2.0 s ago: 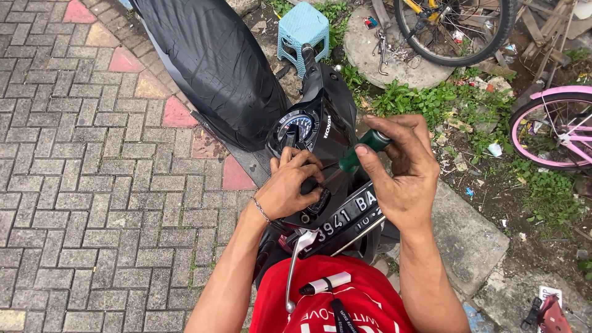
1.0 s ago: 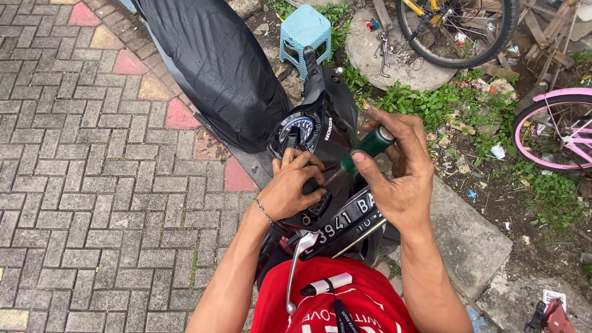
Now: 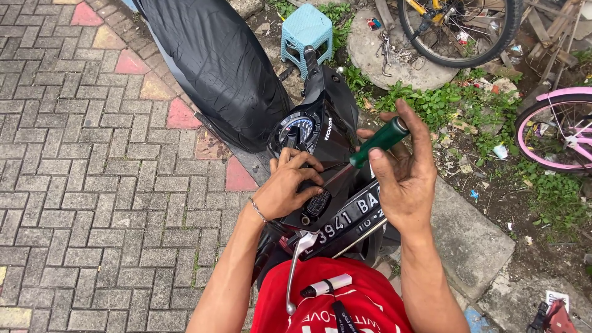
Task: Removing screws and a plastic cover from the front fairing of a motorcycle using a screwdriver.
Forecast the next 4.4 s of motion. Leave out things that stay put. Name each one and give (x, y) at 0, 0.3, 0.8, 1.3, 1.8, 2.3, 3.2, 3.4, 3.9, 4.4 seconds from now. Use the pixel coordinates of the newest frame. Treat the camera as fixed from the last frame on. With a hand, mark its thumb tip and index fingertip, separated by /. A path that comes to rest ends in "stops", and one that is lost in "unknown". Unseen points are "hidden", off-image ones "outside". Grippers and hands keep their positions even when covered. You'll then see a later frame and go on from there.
green-handled screwdriver: (364, 154) (364, 154) (368, 153) (368, 154) (370, 154) (369, 152) (391, 136) (398, 135) (424, 219) (403, 229)
small metal screw: hidden hidden hidden hidden hidden hidden (322, 170) (317, 165) (277, 135) hidden
left hand: (323, 192)/(320, 187) (325, 190)/(319, 188) (326, 192)/(317, 188) (327, 192)/(319, 186) (330, 191)/(319, 187) (329, 191)/(319, 187) (321, 173)/(318, 171) (314, 164)/(309, 163) (277, 143)/(275, 126) (273, 139)/(276, 139)
right hand: (373, 151)/(401, 106) (386, 145)/(407, 104) (391, 147)/(410, 105) (385, 144)/(406, 105) (386, 147)/(405, 110) (388, 144)/(409, 111) (420, 119)/(454, 97) (439, 121)/(466, 104) (439, 214)/(437, 205) (419, 200)/(406, 182)

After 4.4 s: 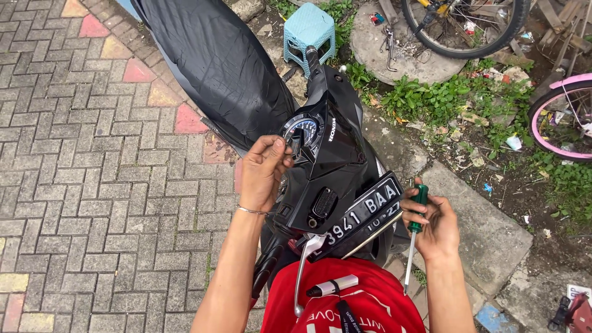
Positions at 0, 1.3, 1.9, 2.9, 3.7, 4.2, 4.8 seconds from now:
green-handled screwdriver: (415, 227) (404, 245) (361, 219) (342, 203) (390, 235) (383, 239) (363, 217)
black reservoir cover: (325, 203) (325, 203) (326, 201) (287, 192) (292, 187) (310, 195) (323, 207)
translucent white plastic plate: hidden hidden hidden (322, 201) (381, 188) (373, 192) (323, 206)
left hand: (279, 141)/(282, 141) (317, 200)/(318, 188) (331, 214)/(321, 197) (298, 191)/(289, 176) (287, 197)/(286, 177) (299, 206)/(308, 178) (315, 215)/(319, 178)
right hand: (431, 197)/(416, 179) (405, 212)/(395, 197) (340, 212)/(339, 191) (318, 219)/(325, 183) (397, 184)/(369, 177) (391, 193)/(361, 177) (326, 227)/(330, 180)

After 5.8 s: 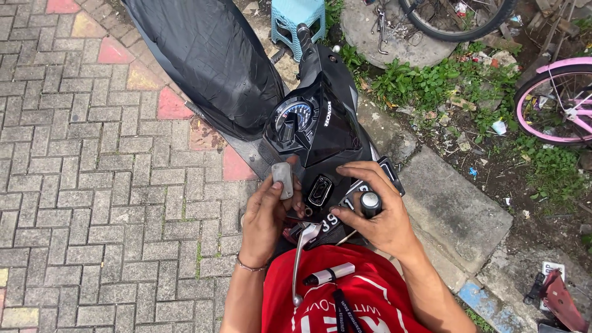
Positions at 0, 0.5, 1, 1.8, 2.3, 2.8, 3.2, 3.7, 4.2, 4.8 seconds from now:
green-handled screwdriver: (370, 204) (399, 217) (405, 224) (398, 222) (395, 220) (392, 219) (391, 220) stops
translucent white plastic plate: (282, 179) (259, 117) (275, 105) (294, 112) (294, 110) (295, 105) (305, 120) (301, 122) stops
left hand: (279, 185)/(298, 171) (258, 117)/(254, 111) (273, 108)/(270, 100) (292, 112)/(285, 116) (296, 113)/(285, 111) (296, 114)/(282, 99) (304, 124)/(297, 118) (302, 119)/(292, 120) (301, 112)/(290, 120) (296, 118)/(294, 120)
right hand: (330, 211)/(336, 171) (368, 210)/(371, 188) (379, 215)/(380, 198) (373, 214)/(371, 201) (370, 212)/(366, 199) (368, 213)/(364, 200) stops

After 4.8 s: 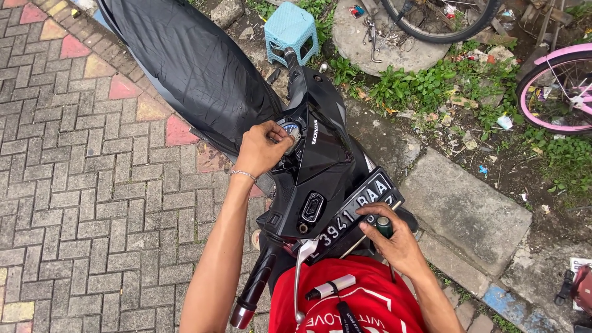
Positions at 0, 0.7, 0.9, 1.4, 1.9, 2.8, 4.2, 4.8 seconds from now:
green-handled screwdriver: (385, 230) (381, 229) (381, 229) (380, 228) (381, 229) (377, 228) (390, 220) (359, 223)
left hand: (288, 140)/(286, 141) (284, 138)/(283, 142) (281, 135)/(278, 140) (281, 136)/(280, 141) (280, 133)/(280, 139) (268, 125)/(265, 126) (243, 201)/(254, 197) (318, 224)/(316, 203)
right hand: (361, 225)/(357, 214) (359, 226)/(354, 215) (359, 226)/(354, 215) (358, 225)/(353, 214) (358, 225)/(354, 215) (355, 226)/(350, 215) (369, 214)/(363, 207) (332, 230)/(330, 207)

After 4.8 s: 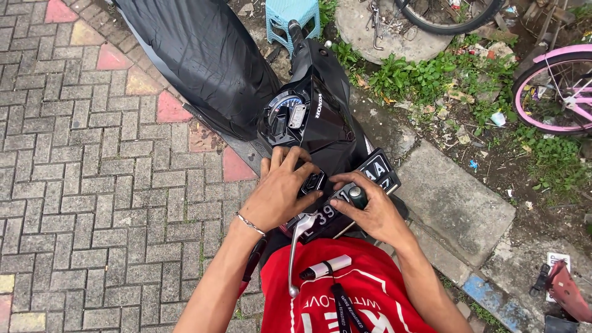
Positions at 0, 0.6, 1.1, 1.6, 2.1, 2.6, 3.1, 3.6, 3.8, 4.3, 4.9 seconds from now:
green-handled screwdriver: (358, 198) (357, 194) (337, 188) (340, 175) (338, 173) (367, 183) (379, 185) (397, 182) (385, 177) (403, 190) (397, 193)
black rubber diaphragm gasket: (314, 183) (314, 183) (314, 183) (313, 181) (313, 182) (341, 165) (360, 165) (378, 159) (351, 170) (371, 178) (364, 184)
left hand: (315, 197)/(315, 177) (313, 196)/(310, 176) (293, 174)/(304, 166) (303, 175)/(305, 169) (303, 175)/(306, 169) (301, 162)/(306, 158) (289, 162)/(295, 158) (290, 159)/(301, 159) (311, 167)/(322, 163) (293, 174)/(315, 185) (298, 173)/(318, 181)
right hand: (331, 203)/(329, 181) (331, 200)/(329, 178) (315, 200)/(320, 170) (323, 174)/(322, 168) (321, 175)/(321, 175) (355, 158)/(352, 156) (374, 157)/(373, 159) (395, 152)/(393, 154) (366, 160)/(364, 158) (389, 168)/(386, 164) (381, 174)/(378, 173)

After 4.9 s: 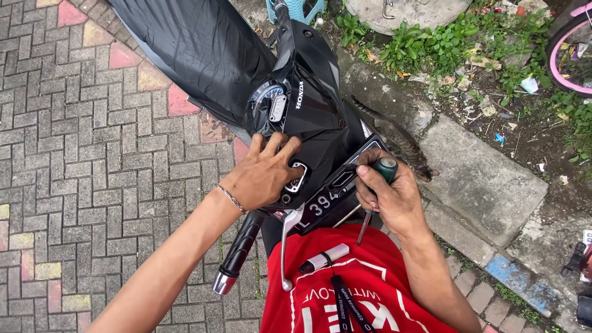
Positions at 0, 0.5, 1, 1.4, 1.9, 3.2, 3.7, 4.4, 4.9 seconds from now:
green-handled screwdriver: (377, 190) (375, 190) (372, 191) (365, 193) (358, 196) (358, 205) (363, 206) (359, 202) (344, 181)
black rubber diaphragm gasket: (343, 180) (341, 180) (338, 180) (332, 182) (324, 185) (324, 192) (330, 191) (328, 189) (316, 173)
left hand: (278, 170)/(302, 177) (290, 173)/(301, 174) (215, 174)/(210, 153) (173, 224)/(177, 221) (239, 320)/(218, 326) (301, 188)/(288, 185) (310, 188)/(294, 178) (203, 227)/(210, 227) (240, 291)/(245, 281)
right hand: (360, 169)/(356, 168) (356, 170)/(353, 170) (354, 170)/(351, 168) (346, 173)/(344, 171) (340, 176)/(339, 176) (340, 183)/(335, 181) (344, 181)/(341, 180) (344, 180)/(340, 178) (330, 163)/(324, 163)

